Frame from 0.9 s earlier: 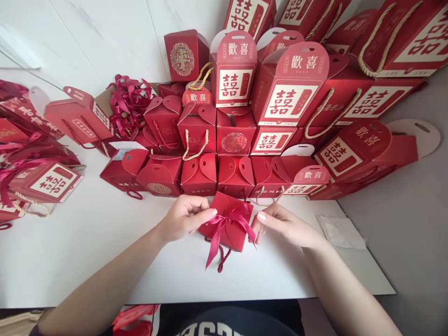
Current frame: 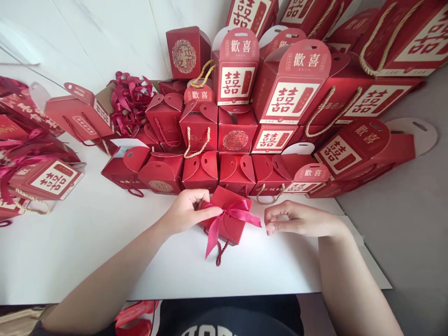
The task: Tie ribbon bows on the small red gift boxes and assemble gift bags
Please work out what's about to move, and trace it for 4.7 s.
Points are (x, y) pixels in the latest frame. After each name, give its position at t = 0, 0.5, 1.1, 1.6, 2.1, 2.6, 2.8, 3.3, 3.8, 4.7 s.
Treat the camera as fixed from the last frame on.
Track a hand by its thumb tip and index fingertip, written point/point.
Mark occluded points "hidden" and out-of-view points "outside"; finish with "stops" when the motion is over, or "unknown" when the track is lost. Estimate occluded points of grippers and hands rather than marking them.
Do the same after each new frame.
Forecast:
left hand: (221, 211)/(199, 211) (225, 223)/(205, 215) (222, 225)/(204, 215) (224, 203)/(221, 199) (229, 209)/(226, 208) (230, 214)/(229, 212) (228, 214)/(228, 212) (212, 216)/(210, 216) (221, 231)/(205, 216) (205, 213)/(209, 214)
right hand: (267, 226)/(271, 232) (244, 207)/(250, 211) (244, 208)/(256, 214) (246, 198)/(250, 213) (240, 203)/(244, 213) (238, 202)/(251, 210) (241, 201)/(246, 204) (248, 203)/(248, 205) (246, 206)/(259, 215) (247, 209)/(251, 213)

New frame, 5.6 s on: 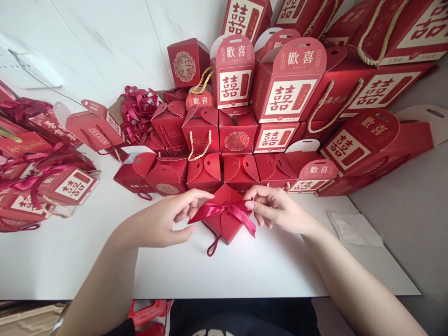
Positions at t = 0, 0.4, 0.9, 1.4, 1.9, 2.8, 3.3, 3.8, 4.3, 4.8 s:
small red hexagonal gift box with ribbon bow: (225, 214) (225, 217) (222, 225) (131, 246) (28, 225) (71, 218) (55, 189) (28, 187) stops
red double-happiness gift box with rounded flaps: (370, 143) (370, 143) (370, 143) (370, 143) (370, 143) (370, 143) (370, 143) (370, 143) (379, 142) (375, 139)
left hand: (194, 225)/(211, 198) (211, 218)/(202, 217) (225, 225)/(219, 188) (138, 247)/(133, 212) (76, 219)/(26, 220) (78, 211)/(40, 210) (68, 176)/(36, 179) unknown
right hand: (246, 205)/(247, 207) (245, 209)/(253, 217) (252, 203)/(244, 200) (250, 203)/(248, 206) (245, 206)/(248, 211) (244, 206)/(247, 213) (237, 214)/(241, 221) (236, 212)/(240, 219) (354, 150)/(433, 127) (340, 153)/(441, 125)

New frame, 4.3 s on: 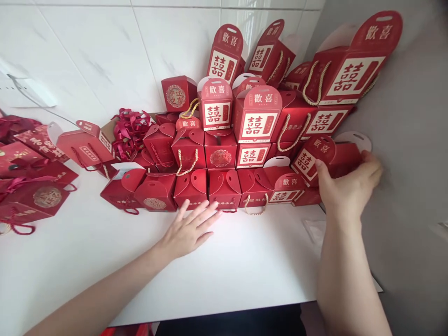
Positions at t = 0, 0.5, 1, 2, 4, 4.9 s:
red double-happiness gift box with rounded flaps: (329, 161) (328, 158) (303, 176) (198, 248) (205, 224) (205, 224)
left hand: (210, 229)/(222, 212) (217, 221)/(227, 208) (208, 226)/(212, 228) (184, 271)/(190, 252) (141, 128)/(140, 121) (160, 175)/(144, 155)
right hand: (315, 166)/(363, 149) (306, 168)/(368, 148) (294, 209)/(395, 151) (222, 241)/(222, 234) unknown

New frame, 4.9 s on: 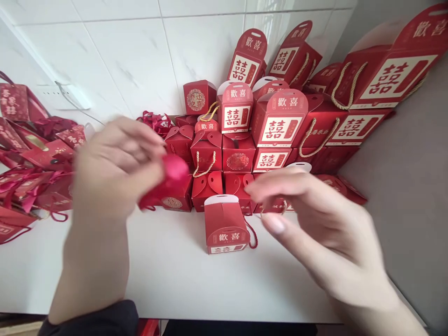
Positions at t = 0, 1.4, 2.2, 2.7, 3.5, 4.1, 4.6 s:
length of crimson satin ribbon: (167, 177) (251, 232) (244, 255) (263, 225) (250, 253) (237, 289) (235, 289)
left hand: (186, 173)/(173, 154) (247, 242)/(246, 246) (225, 299)/(222, 288) (205, 255)/(199, 265) (217, 205)/(230, 200) (224, 219)/(234, 223) (233, 219)/(224, 233)
right hand: (265, 224)/(254, 195) (247, 222)/(242, 213) (260, 242)/(238, 225) (337, 204)/(317, 207) (247, 248)/(256, 261) (235, 270)/(242, 286) (232, 257)/(236, 272)

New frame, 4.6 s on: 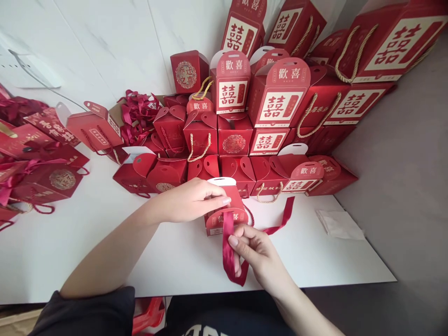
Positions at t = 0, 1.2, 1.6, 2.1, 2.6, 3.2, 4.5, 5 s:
red double-happiness gift box with rounded flaps: (225, 208) (223, 208) (221, 209) (219, 208) (213, 208) (241, 217) (226, 208) (226, 208)
length of crimson satin ribbon: (234, 266) (230, 240) (228, 239) (207, 177) (183, 167) (214, 194) hidden (228, 176)
left hand: (230, 201)/(221, 216) (216, 174)/(215, 183) (219, 176)/(203, 191) (159, 121)/(156, 133) (108, 106)/(111, 121) (88, 100)/(91, 119) (223, 164)/(217, 155) (240, 163)/(223, 151)
right hand: (230, 237)/(234, 251) (230, 187)/(221, 188) (225, 189)/(214, 188) (247, 193)/(250, 206) (237, 248)/(234, 248) (309, 158)/(301, 155) unknown

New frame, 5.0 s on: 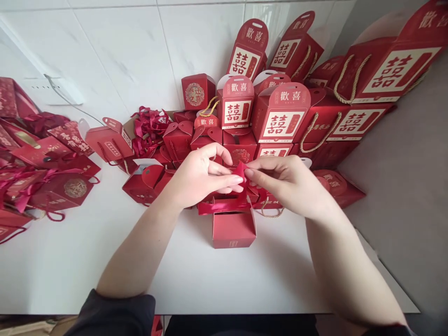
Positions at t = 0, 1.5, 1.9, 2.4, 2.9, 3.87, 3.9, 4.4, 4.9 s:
red double-happiness gift box with rounded flaps: (233, 224) (242, 227) (242, 230) (243, 231) stops
length of crimson satin ribbon: (234, 191) (261, 169) (268, 166) (280, 160) (276, 166) (272, 186) (269, 184) (263, 172) (260, 180)
left hand: (246, 180)/(230, 167) (230, 264)/(260, 197) (242, 251)/(256, 205) (243, 239)/(249, 214) (241, 239)/(242, 228) (240, 243)/(237, 224) (240, 242)/(238, 224) (241, 244)/(245, 223) (241, 235)/(244, 231)
right hand: (247, 172)/(241, 182) (278, 127)/(281, 156) (290, 126)/(291, 159) (315, 111)/(310, 143) (306, 122)/(296, 152) (288, 155)/(296, 183) (281, 156)/(290, 184) (285, 134)/(280, 161) (272, 143)/(278, 170)

